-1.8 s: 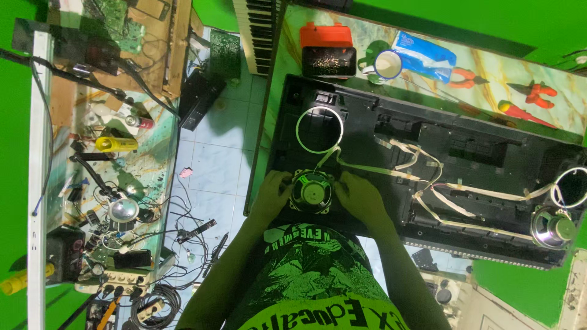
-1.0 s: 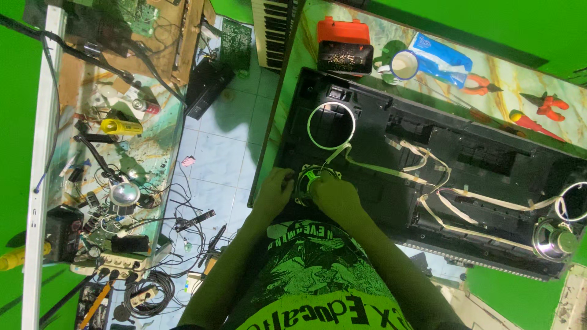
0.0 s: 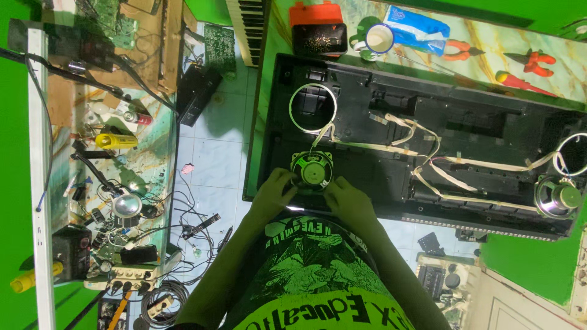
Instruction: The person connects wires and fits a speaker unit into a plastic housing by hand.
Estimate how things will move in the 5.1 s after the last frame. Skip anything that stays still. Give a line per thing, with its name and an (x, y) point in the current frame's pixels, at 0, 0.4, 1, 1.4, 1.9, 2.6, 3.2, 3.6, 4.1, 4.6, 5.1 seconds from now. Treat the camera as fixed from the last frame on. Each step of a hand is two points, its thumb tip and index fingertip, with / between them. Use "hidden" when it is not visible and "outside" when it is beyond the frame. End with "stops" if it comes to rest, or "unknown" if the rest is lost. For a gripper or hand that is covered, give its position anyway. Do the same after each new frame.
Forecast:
left hand: (296, 190)/(294, 177) (300, 190)/(295, 183) (295, 189)/(290, 180) (295, 189)/(290, 177) (305, 191)/(307, 170) (306, 190)/(306, 169) (306, 190)/(308, 170) (306, 191)/(310, 172) (303, 190)/(308, 169) (298, 187)/(305, 165) (298, 185)/(302, 166)
right hand: (327, 197)/(330, 194) (330, 195)/(333, 191) (326, 192)/(330, 189) (333, 198)/(337, 191) (337, 193)/(340, 184) (336, 199)/(341, 189) (334, 197)/(340, 187) (334, 200)/(340, 190) (339, 201)/(345, 192) (334, 199)/(338, 189) (337, 179)/(336, 172)

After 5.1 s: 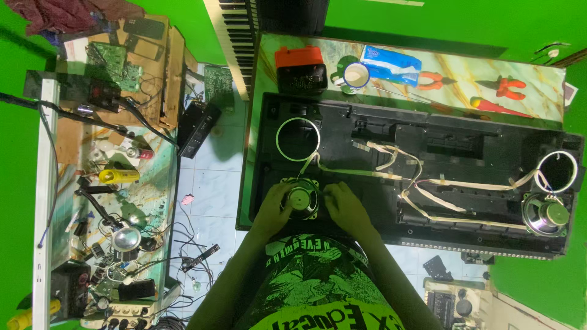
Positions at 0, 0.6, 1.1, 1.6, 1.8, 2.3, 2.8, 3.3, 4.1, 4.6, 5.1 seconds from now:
teal toothbrush: (320, 207) (319, 201) (320, 199) (321, 196) (321, 195) (321, 197) (316, 211) stops
right hand: (328, 197)/(327, 191) (329, 207)/(327, 204) (322, 197)/(320, 193) (328, 198)/(326, 194) (331, 203)/(330, 197) (331, 207)/(330, 207) (325, 211)/(323, 206) (322, 212)/(322, 206) (317, 215)/(317, 210) stops

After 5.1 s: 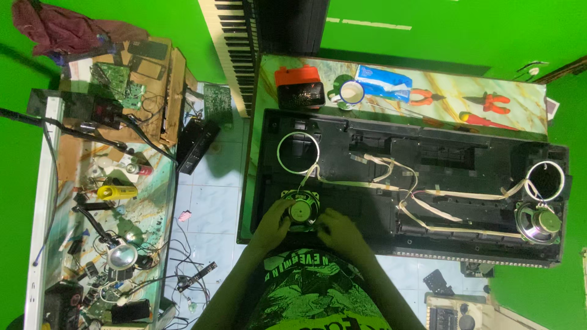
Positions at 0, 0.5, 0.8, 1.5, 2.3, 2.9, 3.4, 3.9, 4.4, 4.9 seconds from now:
teal toothbrush: (314, 225) (315, 223) (325, 222) (320, 203) (321, 202) (287, 166) (274, 171) (293, 213) (378, 284) outside
left hand: (287, 218)/(293, 201) (287, 217)/(293, 201) (287, 217)/(293, 201) (298, 223)/(291, 197) (299, 215)/(296, 196) (276, 186)/(270, 163) (264, 197)/(262, 174) (282, 238)/(284, 216) (351, 302)/(363, 282) outside
right hand: (319, 232)/(318, 222) (318, 227)/(319, 221) (332, 224)/(333, 218) (328, 204)/(324, 199) (334, 209)/(330, 206) (302, 178)/(299, 170) (288, 193)/(287, 182) (300, 237)/(302, 224) (374, 310)/(385, 300) outside

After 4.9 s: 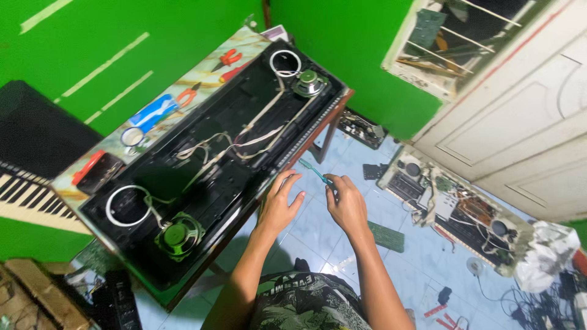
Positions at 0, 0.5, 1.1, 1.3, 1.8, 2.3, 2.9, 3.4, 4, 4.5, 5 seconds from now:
teal toothbrush: (316, 172) (345, 157) (356, 129) (367, 109) (369, 80) (366, 40) (337, 20) (315, 26) (309, 41) (308, 45) (313, 39)
left hand: (303, 194)/(300, 176) (325, 174)/(325, 157) (344, 143)/(345, 129) (354, 120)/(354, 106) (359, 94)/(357, 83) (361, 49)/(358, 36) (345, 30)/(336, 19) (325, 33)/(314, 26) (314, 41)/(305, 35) (316, 46)/(306, 47) (313, 49)/(303, 50)
right hand: (327, 189)/(326, 178) (354, 171)/(357, 161) (366, 142)/(368, 139) (377, 120)/(376, 118) (380, 88)/(378, 90) (378, 46)/(376, 47) (351, 20)/(347, 17) (328, 24)/(322, 21) (321, 37)/(317, 37) (318, 39)/(317, 42) (319, 32)/(316, 36)

